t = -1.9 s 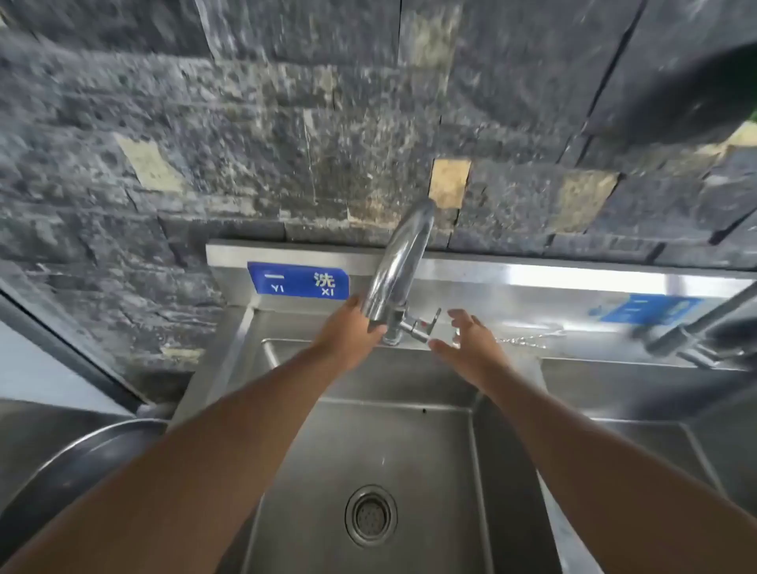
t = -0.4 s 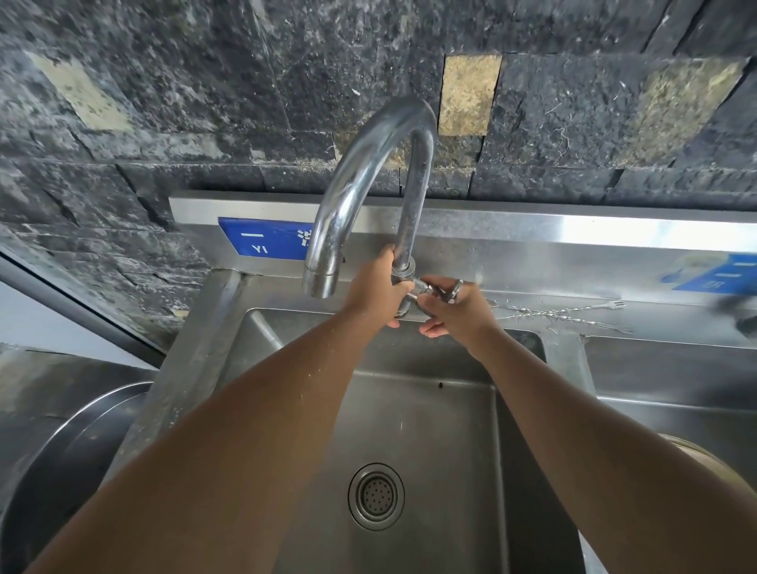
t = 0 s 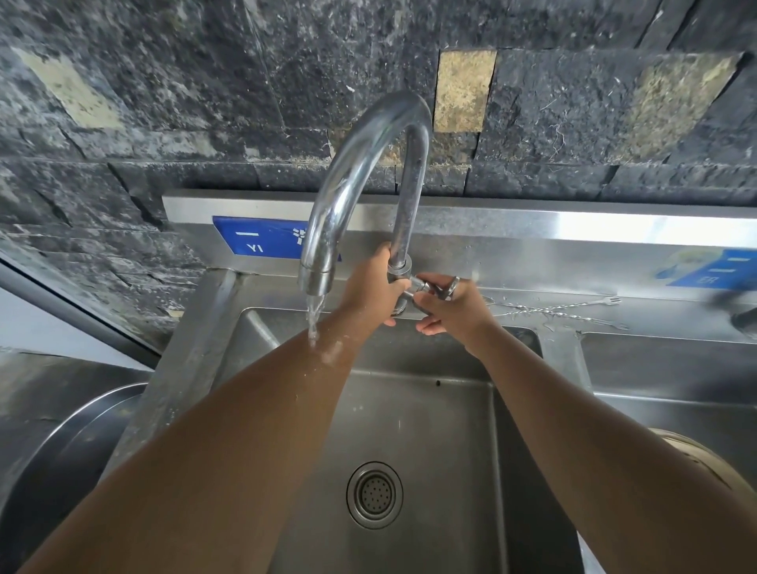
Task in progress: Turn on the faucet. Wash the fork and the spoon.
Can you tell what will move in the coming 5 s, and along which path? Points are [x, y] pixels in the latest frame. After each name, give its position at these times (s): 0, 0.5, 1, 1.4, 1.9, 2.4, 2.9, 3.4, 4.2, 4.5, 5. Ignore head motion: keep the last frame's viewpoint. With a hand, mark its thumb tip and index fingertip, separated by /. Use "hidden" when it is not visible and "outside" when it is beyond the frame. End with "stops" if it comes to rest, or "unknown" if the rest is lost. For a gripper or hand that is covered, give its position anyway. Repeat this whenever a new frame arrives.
twisted metal stirrer with spoon and fork ends: [543, 309] [543, 309] [543, 309] [543, 309] [543, 309] [537, 308] [543, 303] [521, 376] [317, 536] [292, 546] [261, 520]
left hand: [405, 280]/[403, 257] [405, 280]/[401, 257] [414, 284]/[397, 261] [436, 327]/[427, 330] [452, 315]/[445, 321] [448, 312]/[448, 317] [446, 312]/[445, 318] [427, 363]/[422, 363] [311, 435]/[312, 444] [311, 443]/[317, 447] [288, 460]/[288, 476]
right hand: [414, 297]/[414, 279] [413, 298]/[416, 277] [430, 316]/[436, 289] [507, 313]/[503, 293] [553, 308]/[537, 297] [551, 306]/[537, 301] [551, 300]/[541, 292] [533, 375]/[517, 355] [338, 512]/[327, 514] [328, 484]/[324, 485] [302, 434]/[286, 439]

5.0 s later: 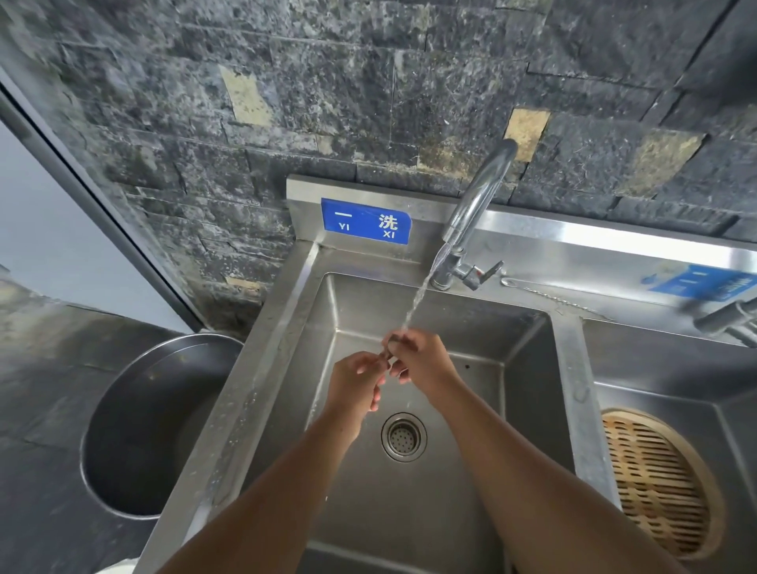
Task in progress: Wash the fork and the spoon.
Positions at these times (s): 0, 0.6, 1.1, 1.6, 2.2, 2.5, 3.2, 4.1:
twisted metal stirrer with spoon and fork ends: [374, 391] [386, 383] [380, 379] [399, 362] [407, 299] [407, 301] [433, 294] [424, 292]
left hand: [382, 364]/[385, 372] [393, 360]/[400, 361] [391, 351]/[399, 355] [412, 310]/[417, 330] [419, 296]/[428, 309] [413, 300]/[422, 313] [402, 306]/[412, 320] [389, 319]/[387, 335]
right hand: [395, 347]/[385, 348] [398, 340]/[395, 325] [412, 320]/[398, 327] [418, 303]/[416, 314] [463, 263]/[453, 273] [485, 259]/[471, 265] [525, 261]/[512, 269] [521, 258]/[510, 264]

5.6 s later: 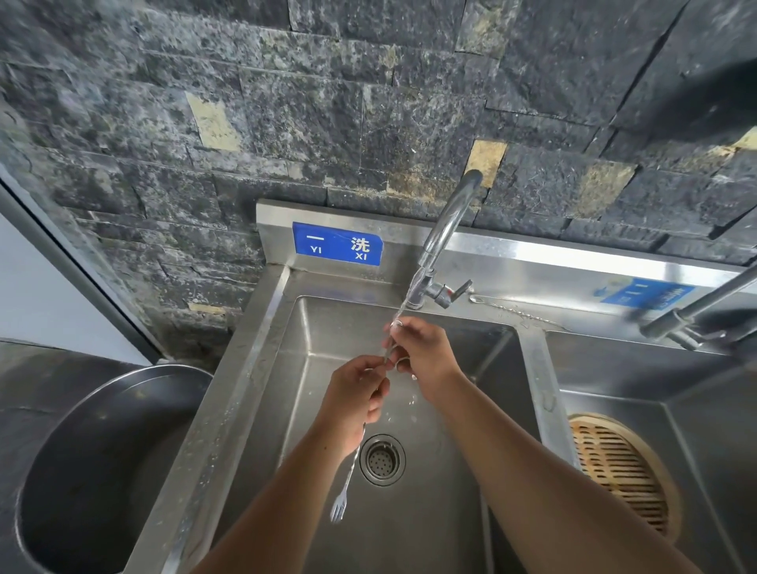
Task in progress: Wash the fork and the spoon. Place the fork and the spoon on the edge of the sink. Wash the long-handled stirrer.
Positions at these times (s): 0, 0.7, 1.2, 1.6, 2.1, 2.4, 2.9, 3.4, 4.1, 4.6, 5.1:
twisted metal stirrer with spoon and fork ends: [367, 419] [447, 418] [569, 384] [557, 387] stops
twisted metal stirrer with spoon and fork ends: [517, 312] [517, 312] [517, 312] [517, 312] [517, 312] [517, 312] [517, 312] [512, 312] [532, 308] [438, 349] [377, 366]
left hand: [381, 373]/[394, 369] [465, 382]/[463, 378] [570, 397]/[565, 389] [551, 393]/[555, 395] [550, 394]/[554, 394] [549, 395]/[551, 394] [551, 391]/[546, 392] [482, 332]/[478, 298] [477, 338]/[472, 320] [449, 369]/[446, 359] [376, 381]/[385, 380]
right hand: [395, 332]/[387, 338] [462, 362]/[460, 373] [554, 347]/[562, 352] [543, 350]/[548, 360] [542, 349]/[548, 359] [544, 348]/[549, 358] [548, 337]/[554, 348] [530, 310]/[524, 310] [550, 303]/[544, 306] [439, 351]/[446, 354] [380, 358]/[380, 349]

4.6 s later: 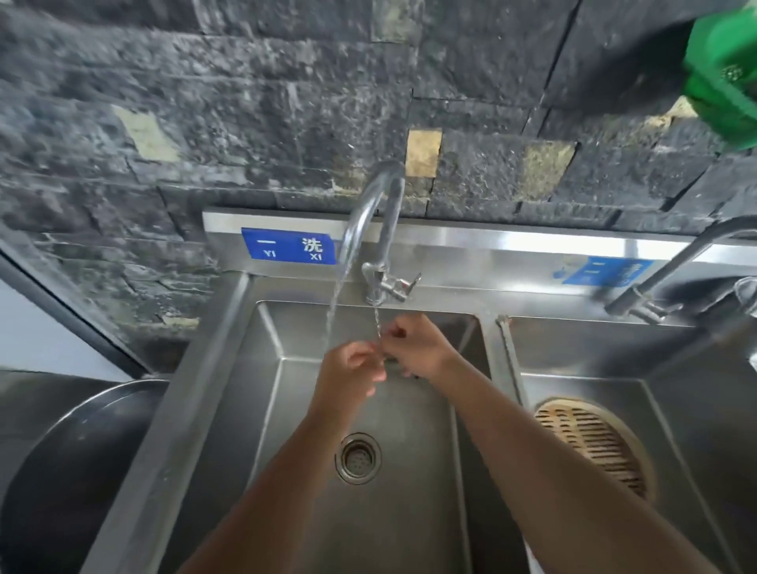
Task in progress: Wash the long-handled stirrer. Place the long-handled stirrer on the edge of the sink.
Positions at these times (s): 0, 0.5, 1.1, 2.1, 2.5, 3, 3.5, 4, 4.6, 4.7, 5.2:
twisted metal stirrer with spoon and fork ends: [381, 343] [326, 366] [315, 387] [307, 412] [313, 407] [310, 402] [324, 352] [337, 330] [332, 331] [331, 329] [426, 365]
left hand: [388, 363]/[386, 353] [323, 380]/[330, 379] [312, 404]/[317, 406] [296, 447]/[303, 451] [299, 438]/[306, 440] [296, 429]/[300, 434] [316, 357]/[321, 377] [341, 299]/[349, 317] [322, 370]/[332, 387] [320, 377]/[334, 383] [422, 415]/[428, 410]
right hand: [382, 346]/[387, 348] [327, 358]/[326, 348] [325, 344]/[320, 355] [334, 332]/[318, 345] [328, 351]/[329, 332] [341, 324]/[327, 331] [333, 281]/[333, 293] [340, 253]/[338, 276] [346, 256]/[337, 268] [341, 250]/[333, 265] [428, 312]/[428, 317]

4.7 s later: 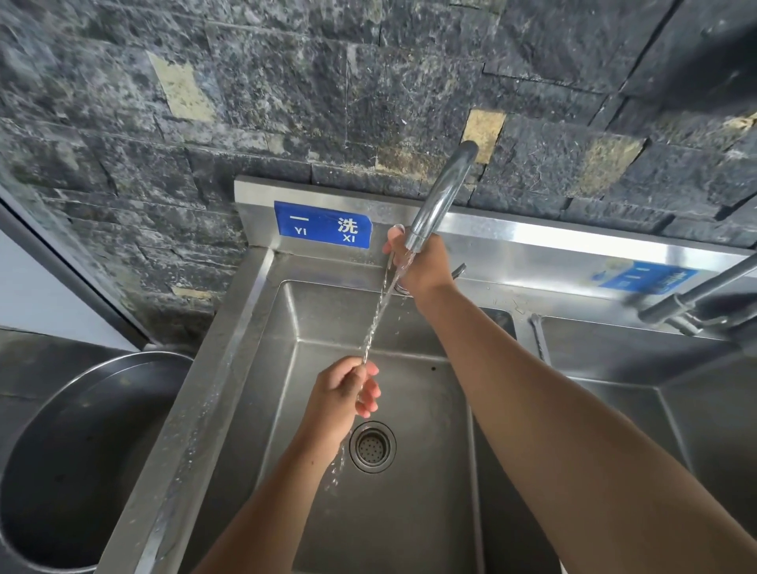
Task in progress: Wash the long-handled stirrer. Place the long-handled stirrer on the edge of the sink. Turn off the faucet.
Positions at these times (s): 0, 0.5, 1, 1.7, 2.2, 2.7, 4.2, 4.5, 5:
twisted metal stirrer with spoon and fork ends: [375, 318] [469, 364] [548, 370] [532, 370] [527, 370] [524, 331] stops
left hand: [360, 368]/[374, 376] [464, 416]/[473, 411] [556, 407]/[551, 402] [542, 400]/[536, 394] [537, 399]/[532, 389] [478, 363]/[480, 361] [428, 257]/[420, 245] stops
right hand: [392, 235]/[383, 251] [475, 308]/[475, 313] [543, 326]/[547, 336] [531, 334]/[541, 344] [522, 326]/[527, 332] [508, 304]/[505, 313] [427, 277]/[433, 270] stops

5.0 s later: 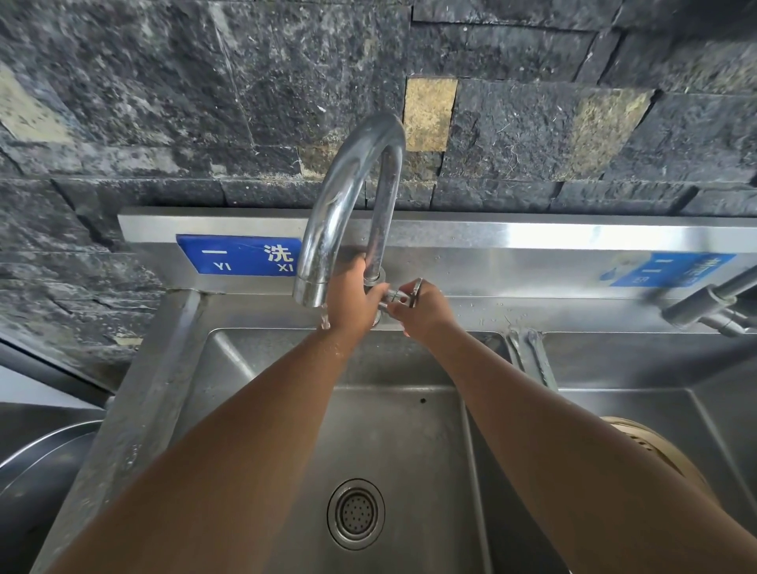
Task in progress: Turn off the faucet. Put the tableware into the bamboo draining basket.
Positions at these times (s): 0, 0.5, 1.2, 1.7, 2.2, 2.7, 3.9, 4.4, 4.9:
twisted metal stirrer with spoon and fork ends: [542, 369] [542, 369] [542, 369] [542, 369] [542, 369] [564, 420] [649, 501] [651, 507] [653, 510]
left hand: [386, 281]/[373, 270] [386, 283]/[373, 271] [383, 288]/[371, 268] [462, 385]/[425, 344] [635, 510]/[533, 473] [593, 498]/[534, 488] [586, 495]/[544, 501] stops
right hand: [390, 302]/[398, 297] [389, 302]/[399, 296] [386, 303]/[403, 299] [522, 369]/[511, 374] [639, 467]/[637, 473] [557, 414]/[568, 418] [642, 491]/[637, 496] [639, 501]/[643, 506] [643, 500]/[647, 506]

